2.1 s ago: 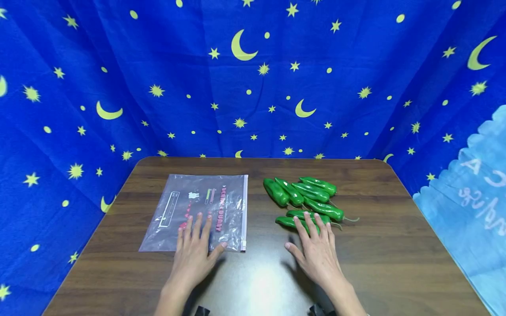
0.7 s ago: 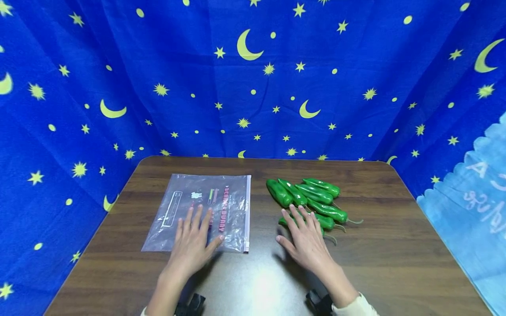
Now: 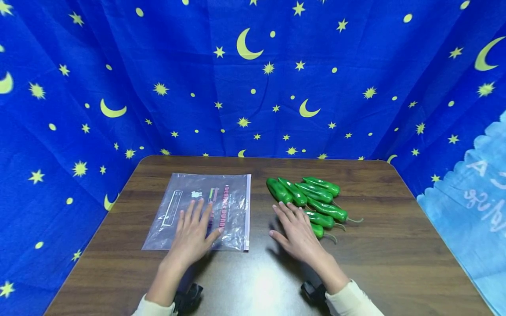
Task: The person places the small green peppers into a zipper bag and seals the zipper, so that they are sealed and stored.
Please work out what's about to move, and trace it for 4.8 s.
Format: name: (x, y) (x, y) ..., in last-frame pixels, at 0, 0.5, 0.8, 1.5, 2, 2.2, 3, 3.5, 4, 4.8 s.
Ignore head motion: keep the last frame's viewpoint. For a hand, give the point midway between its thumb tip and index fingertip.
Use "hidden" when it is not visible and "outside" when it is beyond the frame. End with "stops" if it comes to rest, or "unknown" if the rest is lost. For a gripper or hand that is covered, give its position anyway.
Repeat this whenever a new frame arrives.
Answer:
right hand: (270, 219) (266, 216) (263, 215) (254, 213) (251, 210) (251, 210) (250, 212) (249, 212) (248, 213) (241, 212)

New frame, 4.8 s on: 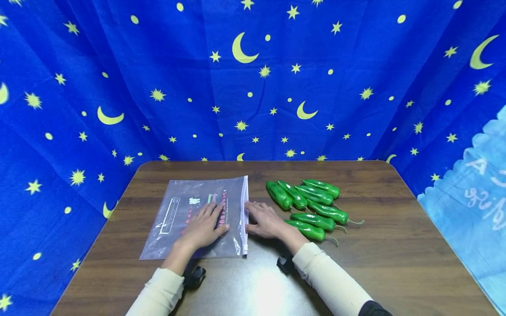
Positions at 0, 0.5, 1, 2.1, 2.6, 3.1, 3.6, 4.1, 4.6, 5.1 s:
left hand: (223, 215) (238, 206) (244, 207) (242, 208) (236, 208) (227, 208) (225, 208) (225, 208) (224, 207) (222, 205)

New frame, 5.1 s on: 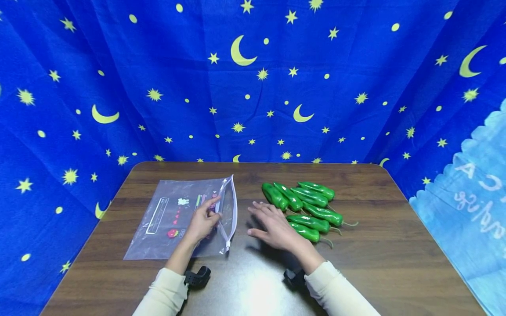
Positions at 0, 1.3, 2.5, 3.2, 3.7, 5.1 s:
small green pepper: (302, 232) (302, 232) (299, 233) (301, 234) (301, 234) (282, 220)
right hand: (246, 220) (299, 228) (306, 238) (312, 241) (312, 241) (292, 226)

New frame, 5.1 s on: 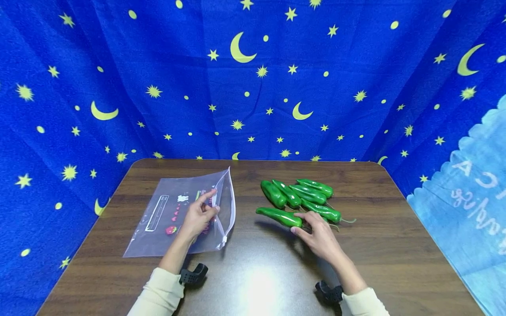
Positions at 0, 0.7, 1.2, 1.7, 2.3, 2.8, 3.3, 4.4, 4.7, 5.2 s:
small green pepper: (281, 217) (264, 211) (254, 209) (245, 208) (236, 207) (232, 207) (229, 207) (224, 209) stops
right hand: (291, 223) (274, 214) (264, 211) (254, 208) (245, 207) (239, 206) (235, 206) (230, 210) (240, 206) (259, 209)

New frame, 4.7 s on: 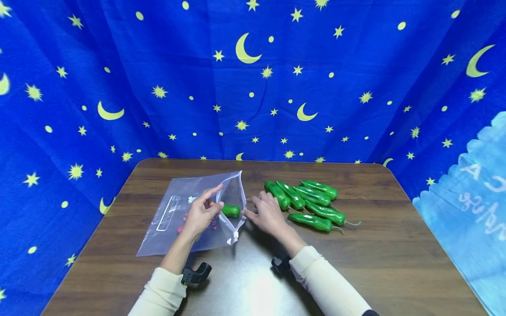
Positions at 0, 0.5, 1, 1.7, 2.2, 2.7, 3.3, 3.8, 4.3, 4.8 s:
small green pepper: (311, 222) (311, 222) (311, 222) (311, 222) (311, 222) (312, 224) (311, 223) (299, 215) (282, 211) (267, 210)
right hand: (243, 207) (263, 210) (289, 210) (311, 217) (316, 223) (321, 228) (322, 228) (308, 220) (291, 216) (275, 213)

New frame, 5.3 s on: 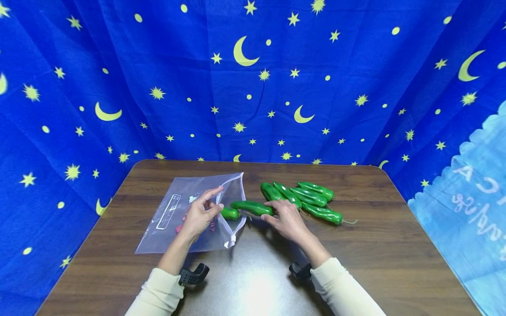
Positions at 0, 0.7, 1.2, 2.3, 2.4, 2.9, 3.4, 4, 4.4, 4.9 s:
small green pepper: (253, 208) (241, 207) (235, 206) (229, 204) stops
right hand: (261, 211) (249, 209) (244, 208) (232, 203) (234, 202) (245, 204) (259, 206) (283, 206) (303, 206) (320, 208)

